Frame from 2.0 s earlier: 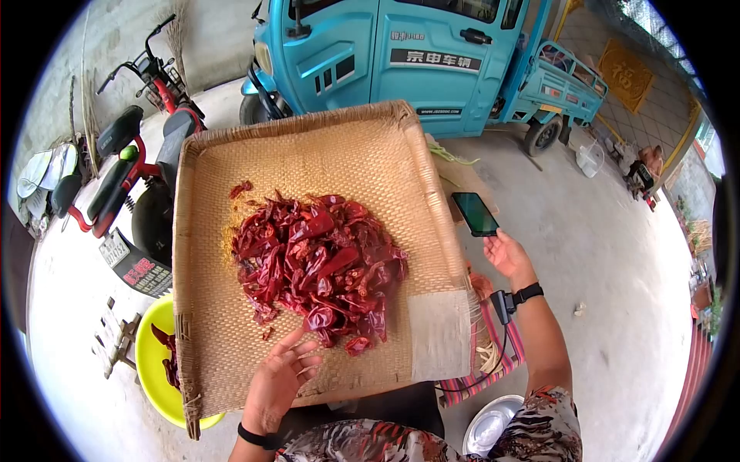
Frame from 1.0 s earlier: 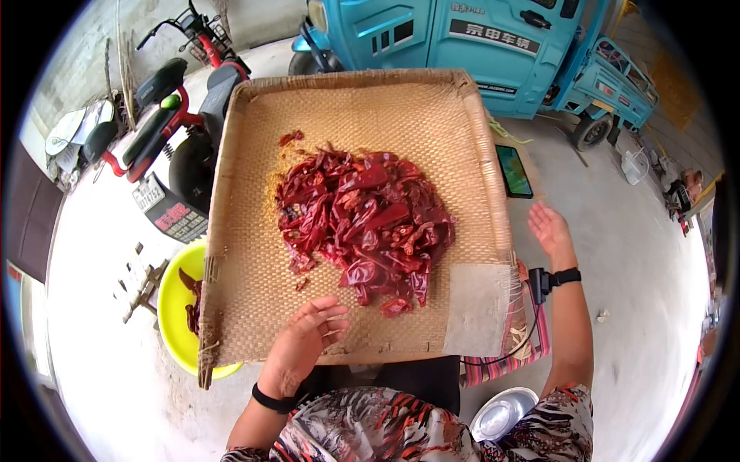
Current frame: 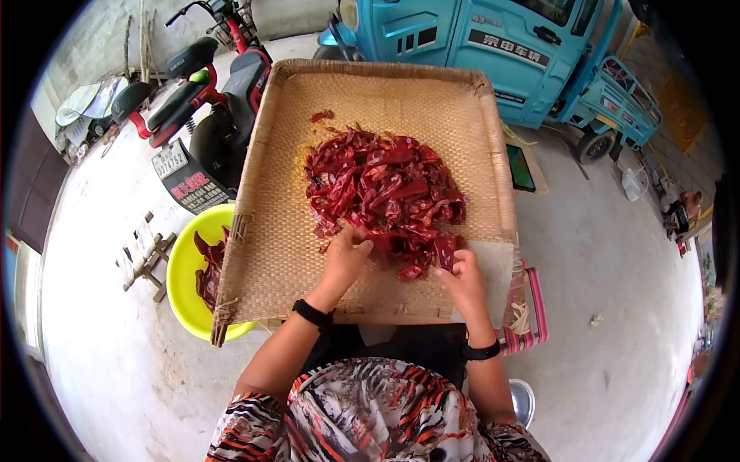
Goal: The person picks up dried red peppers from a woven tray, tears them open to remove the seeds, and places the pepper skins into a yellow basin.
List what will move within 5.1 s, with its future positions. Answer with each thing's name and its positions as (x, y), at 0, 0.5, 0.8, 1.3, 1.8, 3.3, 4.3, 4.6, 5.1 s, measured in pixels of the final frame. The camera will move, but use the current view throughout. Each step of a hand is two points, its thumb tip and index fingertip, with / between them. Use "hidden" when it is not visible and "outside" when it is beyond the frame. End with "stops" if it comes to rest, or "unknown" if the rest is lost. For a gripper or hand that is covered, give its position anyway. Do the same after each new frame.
dried red pepper: (377, 245) (368, 253) (374, 269) (368, 265) (224, 232) hidden hidden hidden hidden
broad dried red pepper: (445, 251) (409, 246) (386, 248) (388, 276) (391, 258) hidden hidden hidden hidden
dried red pepper: hidden (448, 252) (448, 252) (448, 252) (448, 252) (448, 252) (459, 244) (445, 261) (359, 238)
left hand: (372, 241)/(366, 238) (363, 253)/(358, 249) (374, 267)/(370, 265) (366, 264)/(364, 265) (216, 238)/(223, 232) (236, 247)/(211, 238) (469, 241)/(478, 207) (421, 258)/(415, 240) (339, 236)/(343, 237)
right hand: (439, 271)/(454, 255) (403, 279)/(419, 252) (390, 282)/(403, 254) (387, 293)/(392, 266) (395, 287)/(402, 263) (523, 247)/(515, 252) (493, 271)/(487, 252) (458, 261)/(461, 245) (400, 232)/(402, 212)

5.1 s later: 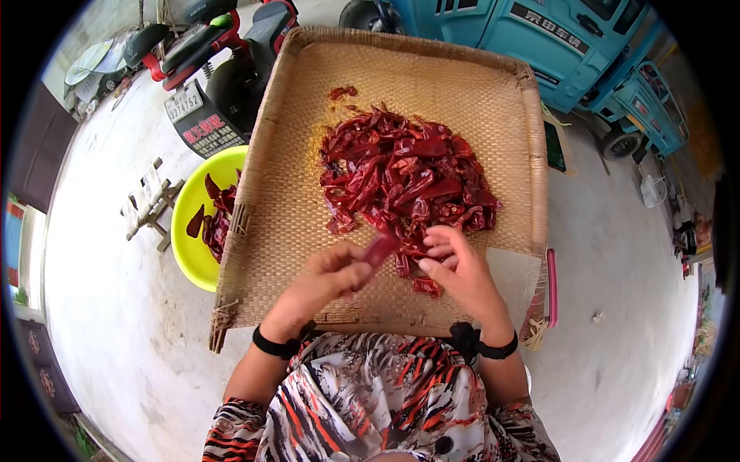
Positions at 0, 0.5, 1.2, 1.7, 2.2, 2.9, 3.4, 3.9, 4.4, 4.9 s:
dried red pepper: hidden hidden hidden hidden (372, 234) (322, 216) hidden hidden hidden hidden
dried red pepper: hidden hidden hidden hidden hidden (395, 245) (377, 251) (247, 192) hidden hidden
curved dried red pepper: hidden hidden hidden hidden hidden hidden hidden hidden (468, 202) (284, 199)
left hand: (362, 265)/(365, 262) (216, 212)/(213, 203) (306, 221)/(313, 220) (216, 212)/(217, 208) (378, 249)/(374, 238) (317, 227)/(317, 225) (347, 248)/(345, 233) (235, 211)/(233, 203) (330, 236)/(333, 225) (273, 209)/(277, 201)
right hand: (427, 262)/(431, 237) (453, 190)/(450, 176) (410, 227)/(418, 208) (423, 211)/(430, 193) (410, 253)/(410, 227) (412, 254)/(412, 235) (396, 257)/(394, 240) (489, 212)/(487, 193) (468, 216)/(471, 207) (450, 232)/(454, 211)

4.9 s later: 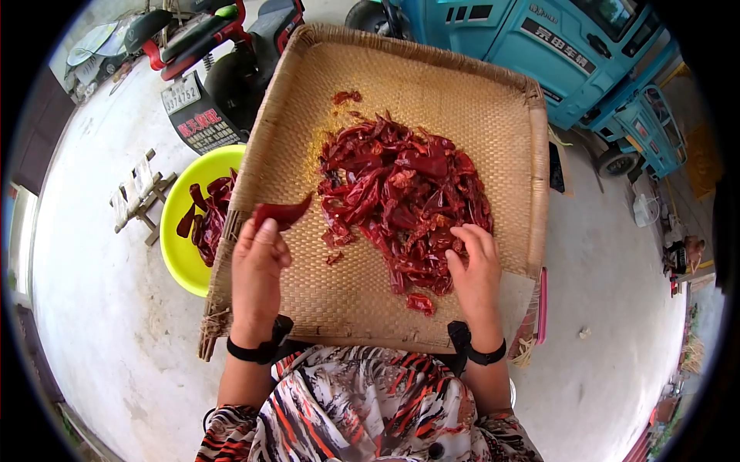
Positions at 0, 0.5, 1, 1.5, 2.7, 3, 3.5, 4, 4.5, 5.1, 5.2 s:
dried red pepper: hidden (456, 236) (400, 278) hidden hidden hidden hidden hidden hidden hidden hidden
tapered dried red pepper: hidden hidden hidden hidden (435, 261) (390, 290) (259, 238) (265, 247) (265, 247) (280, 252) (280, 250)
dark dried red pepper: hidden hidden hidden hidden hidden hidden (468, 238) (370, 277) hidden hidden hidden
left hand: (270, 223)/(275, 213) (298, 238)/(300, 224) (379, 279)/(383, 276) (259, 221)/(261, 207) (339, 255)/(341, 239) (372, 278)/(375, 274) (265, 229)/(272, 217) (359, 270)/(361, 271) (224, 221)/(209, 201) (273, 255)/(276, 245) (275, 252)/(273, 242)
right hand: (450, 254)/(456, 233) (472, 238)/(470, 229) (423, 267)/(421, 257) (453, 241)/(452, 229) (451, 274)/(451, 261) (419, 292)/(417, 276) (467, 255)/(472, 241) (399, 288)/(396, 272) (422, 274)/(421, 259) (427, 273)/(428, 257) (427, 272)/(430, 257)

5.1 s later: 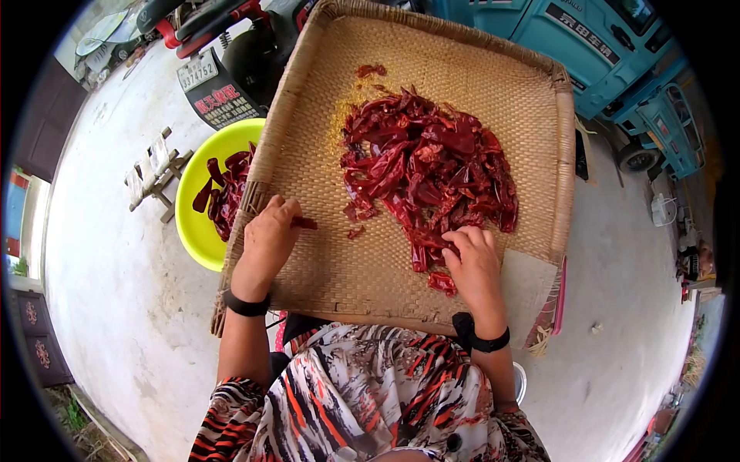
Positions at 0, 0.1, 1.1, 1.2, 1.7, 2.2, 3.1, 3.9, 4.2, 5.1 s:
tapered dried red pepper: (301, 223) (301, 220) (262, 176) (247, 176) hidden hidden hidden hidden hidden hidden
dried red pepper: (419, 254) (419, 254) (417, 257) (417, 255) (409, 274) (237, 189) hidden hidden hidden hidden
dried red pepper: hidden hidden hidden hidden (469, 240) (468, 236) (364, 231) hidden hidden hidden
long dried red pepper: hidden hidden hidden hidden hidden hidden (468, 253) (457, 260) (415, 260) hidden
small red pepper piece: (442, 283) (442, 283) (442, 283) (442, 283) (442, 283) (442, 283) (442, 283) (442, 283) (442, 283) (413, 284)
left hand: (292, 227)/(296, 217) (294, 224)/(293, 213) (246, 180)/(250, 178) (226, 181)/(226, 177) (396, 288)/(397, 270) (225, 185)/(222, 176) (344, 223)/(349, 227) (382, 259)/(386, 242) (386, 257)/(388, 248) (404, 289)/(410, 277)
right hand: (451, 251)/(453, 235) (452, 250)/(455, 235) (431, 267)/(421, 254) (428, 266)/(418, 255) (415, 278)/(415, 259) (475, 242)/(486, 225) (464, 265)/(471, 242) (468, 270)/(471, 260) (453, 270)/(455, 259) (417, 295)/(423, 275)

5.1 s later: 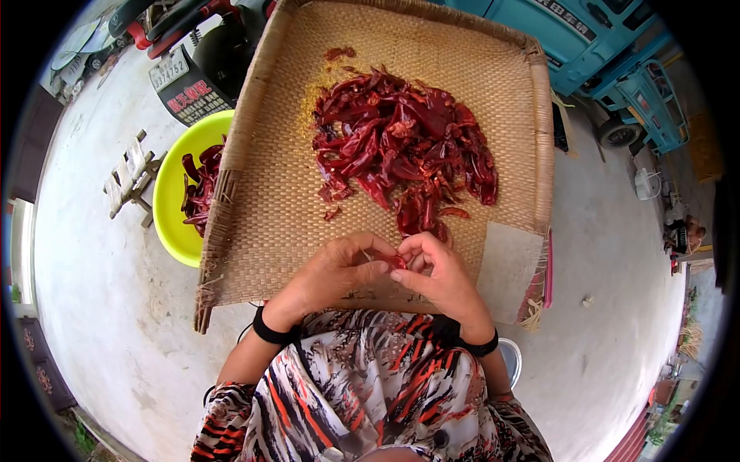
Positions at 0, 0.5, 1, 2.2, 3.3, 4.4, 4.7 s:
dried red pepper: (409, 215) (409, 218) (400, 244) hidden hidden hidden hidden
slender dried red pepper: hidden hidden hidden hidden (388, 235) (180, 168) hidden
left hand: (384, 265)/(390, 252) (202, 185)/(200, 172) (391, 247)/(392, 230) (368, 242)/(368, 232) (360, 245)/(359, 220) (176, 178)/(180, 171) (212, 173)/(207, 153)
right hand: (398, 272)/(404, 251) (425, 240)/(426, 226) (420, 254)/(417, 241) (393, 254)/(391, 241) (402, 236)/(405, 221) (396, 244)/(394, 226) (405, 201)/(408, 177)

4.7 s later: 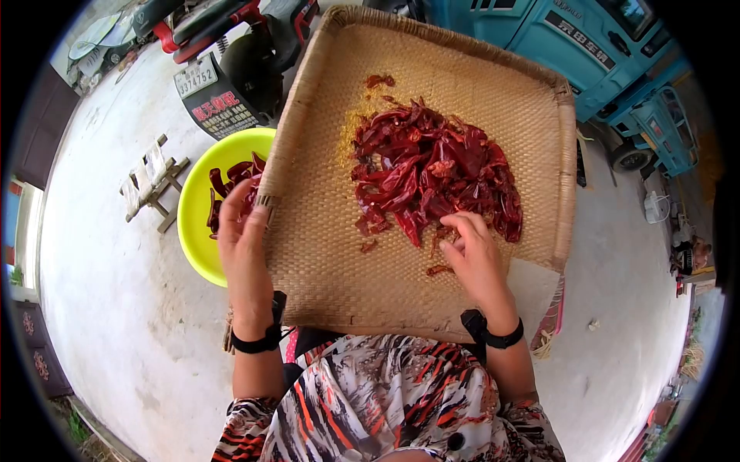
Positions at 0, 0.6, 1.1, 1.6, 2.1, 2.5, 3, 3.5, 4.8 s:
thin dried red pepper: hidden (428, 249) (396, 251) (396, 252) hidden hidden hidden hidden hidden
thin dried red pepper: hidden hidden hidden hidden (450, 202) (444, 202) (404, 254) (202, 203) hidden
left hand: (263, 208)/(254, 184) (404, 258)/(400, 236) (383, 228)/(392, 220) (389, 260)/(394, 249) (254, 210)/(232, 185) (398, 266)/(396, 241) (405, 271)/(403, 249) (229, 211)/(231, 203) (364, 244)/(364, 223)
right hand: (445, 242)/(449, 220) (428, 248)/(427, 238) (421, 284)/(418, 270) (423, 253)/(424, 241) (446, 211)/(450, 191) (445, 208)/(450, 186) (406, 261)/(405, 246) (439, 230)/(443, 210) (452, 238)/(457, 227)

